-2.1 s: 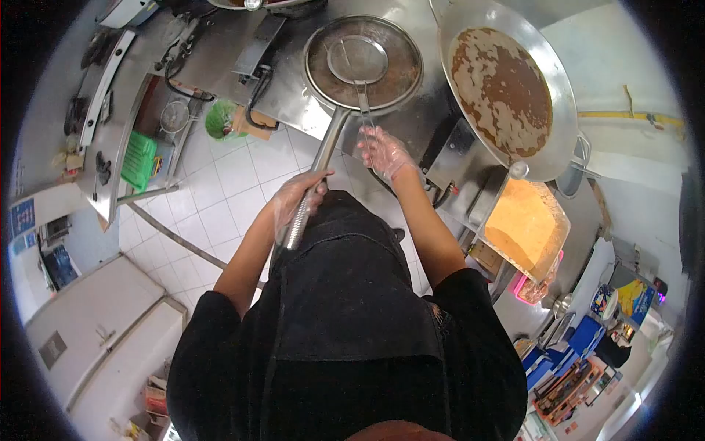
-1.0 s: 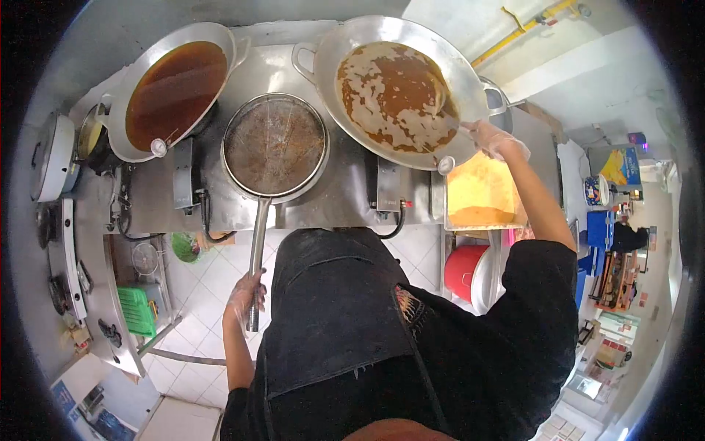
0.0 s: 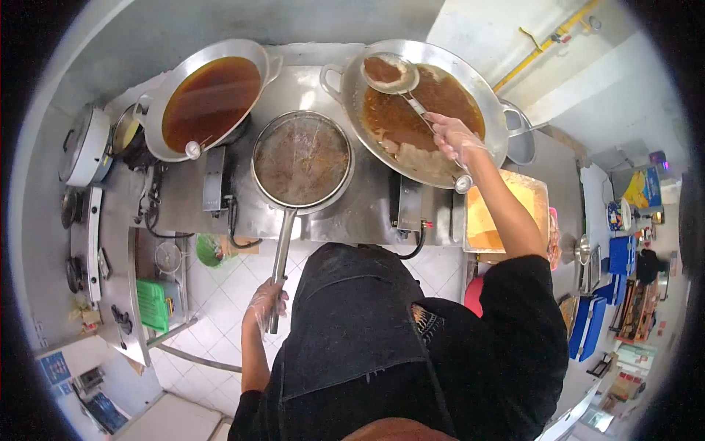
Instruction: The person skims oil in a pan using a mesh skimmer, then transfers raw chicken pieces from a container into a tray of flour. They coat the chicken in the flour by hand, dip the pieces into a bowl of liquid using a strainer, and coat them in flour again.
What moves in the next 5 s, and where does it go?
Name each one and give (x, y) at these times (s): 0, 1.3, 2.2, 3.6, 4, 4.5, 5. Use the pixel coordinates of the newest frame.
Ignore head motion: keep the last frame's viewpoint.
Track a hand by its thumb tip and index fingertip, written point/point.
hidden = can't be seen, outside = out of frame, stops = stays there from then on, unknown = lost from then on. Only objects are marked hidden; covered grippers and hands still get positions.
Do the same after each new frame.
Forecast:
small mesh skimmer: (397, 80) (290, 149) (467, 123) (485, 114) (416, 132) (341, 99) (279, 154)
left hand: (283, 280)/(286, 283) (279, 277)/(283, 286) (277, 329)/(280, 329) (278, 318)/(282, 319) (276, 314)/(280, 314) (279, 318)/(277, 315) (268, 319)/(268, 316)
right hand: (437, 129)/(430, 115) (364, 211)/(354, 189) (512, 154)/(501, 143) (534, 152)/(522, 137) (478, 165)/(468, 155) (435, 163)/(424, 146) (367, 213)/(350, 190)

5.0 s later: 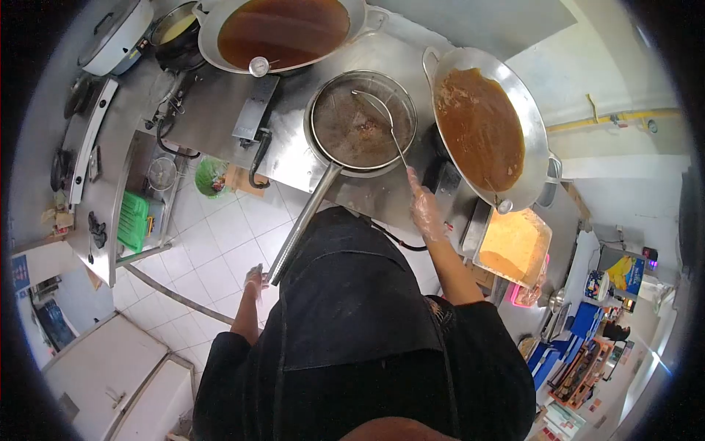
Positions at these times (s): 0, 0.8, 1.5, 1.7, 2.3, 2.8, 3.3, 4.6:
small mesh skimmer: (378, 111) (528, 112) (502, 115) (488, 104) (451, 82) (425, 161) (517, 255) hidden
left hand: (264, 270)/(263, 266) (271, 259)/(275, 261) (286, 271)/(286, 272) (284, 272)/(286, 274) (271, 268)/(276, 269) (288, 277)/(285, 272) (483, 318)/(487, 305) (548, 268)/(545, 266)
right hand: (418, 199)/(412, 172) (540, 190)/(541, 170) (518, 165)/(512, 150) (511, 164)/(504, 148) (474, 198)/(476, 166) (408, 216)/(407, 192) (514, 292)/(521, 280) (543, 289)/(538, 293)

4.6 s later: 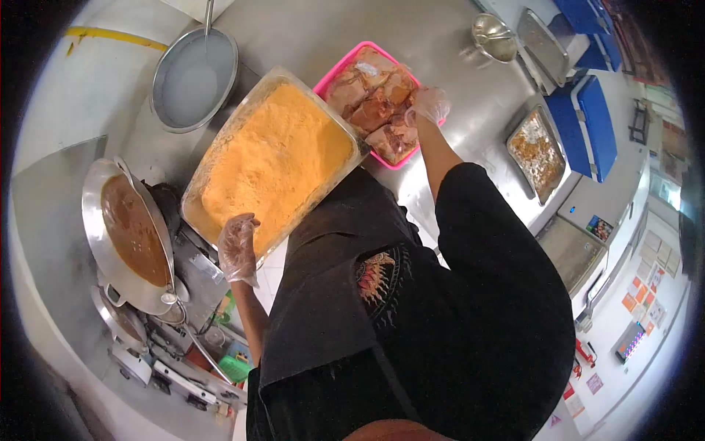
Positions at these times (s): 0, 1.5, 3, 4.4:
clear plastic bag of chicken: (393, 137) (419, 125) (416, 133) (402, 107)
left hand: (248, 223)/(249, 219) (415, 100)/(413, 101) (387, 115)/(385, 103) (394, 90)/(396, 77)
right hand: (420, 85)/(426, 94) (417, 128)/(421, 115) (425, 148)/(424, 145) (384, 129)/(389, 127)

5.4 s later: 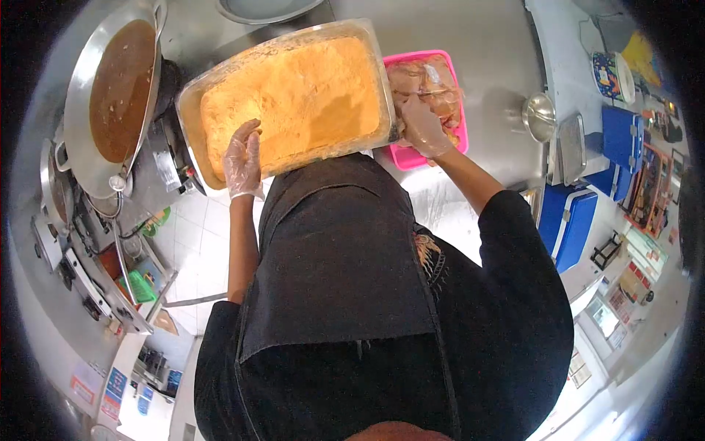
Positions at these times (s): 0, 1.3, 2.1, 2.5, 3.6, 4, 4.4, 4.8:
clear plastic bag of chicken: (430, 116) (402, 134) (420, 134) (412, 125) (417, 137) (420, 136) (424, 122) (427, 128)
raw chicken piece: hidden (328, 79) (273, 113) stops
raw chicken piece: hidden hidden hidden (406, 97) (293, 118) stops
left hand: (256, 134)/(255, 123) (194, 167)/(196, 157) (229, 148)/(230, 139) (227, 150)/(228, 140) (212, 172)/(215, 161) (206, 172)/(211, 160) (204, 174)/(210, 161) (200, 173)/(208, 159)
right hand: (400, 133)/(401, 108) (297, 97)/(304, 82) (410, 126)/(411, 114) (400, 108)/(401, 92) (407, 144)/(404, 123) (411, 141)/(410, 124) (416, 135)/(417, 118) (419, 122)/(420, 114)

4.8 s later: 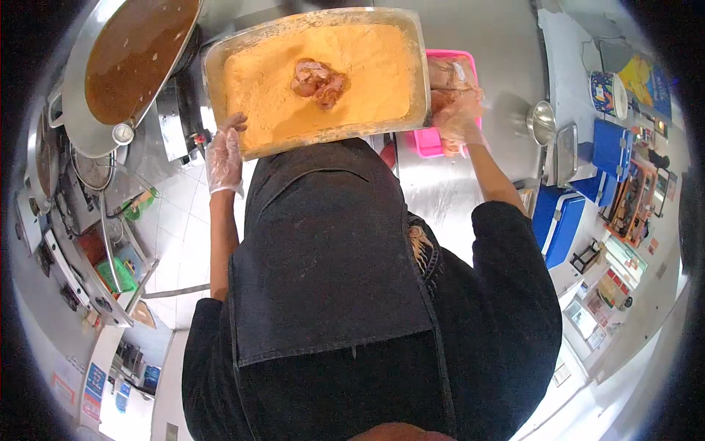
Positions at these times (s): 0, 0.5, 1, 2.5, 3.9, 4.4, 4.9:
raw chicken piece: hidden hidden (499, 113) (344, 67) stops
raw chicken piece: hidden hidden hidden hidden (412, 91) (318, 83) (318, 83)
left hand: (234, 128)/(241, 116) (243, 116)/(251, 107) (244, 116)/(252, 107) (258, 120)/(265, 112) (263, 115)/(271, 106) (254, 123)/(262, 113) (251, 132)/(258, 121)
right hand: (445, 113)/(445, 107) (472, 113)/(472, 107) (499, 120)/(508, 127) (484, 104)/(486, 91) (467, 116)/(463, 106) (450, 117)/(443, 121) (456, 122)/(452, 132)

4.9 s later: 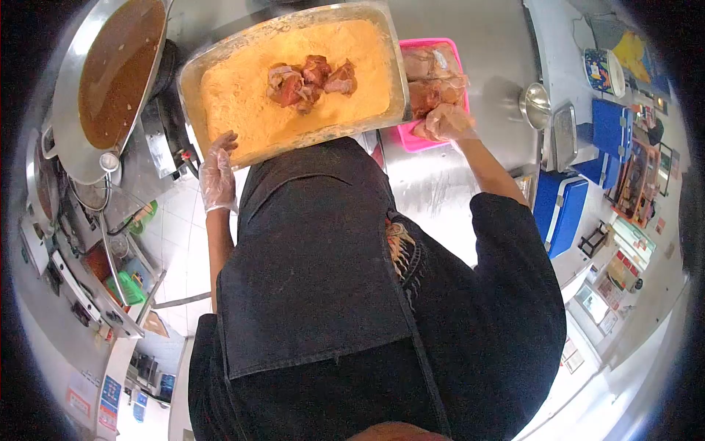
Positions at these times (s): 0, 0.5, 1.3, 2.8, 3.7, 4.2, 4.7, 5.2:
clear plastic bag of chicken: (441, 123) (448, 116) (451, 115) (434, 93) (434, 93) (434, 93) (440, 99) (452, 126)
raw chicken piece: hidden hidden hidden (300, 91) (295, 122) (256, 104) (264, 102) (264, 102)
raw chicken piece: hidden hidden hidden (337, 74) (351, 64) (347, 55) (307, 57) (307, 57)
left hand: (222, 148)/(230, 136) (206, 156)/(215, 145) (217, 147)/(225, 136) (293, 87)/(309, 83) (292, 113)/(290, 98) (258, 100)/(246, 90) (223, 124)/(218, 118) (222, 126)/(221, 121)
right hand: (439, 113)/(436, 124) (440, 115)/(437, 121) (465, 128)/(464, 118) (312, 89)/(317, 78) (327, 73)/(341, 61) (333, 76)/(335, 61) (438, 92)/(435, 89) (437, 128)/(444, 125)

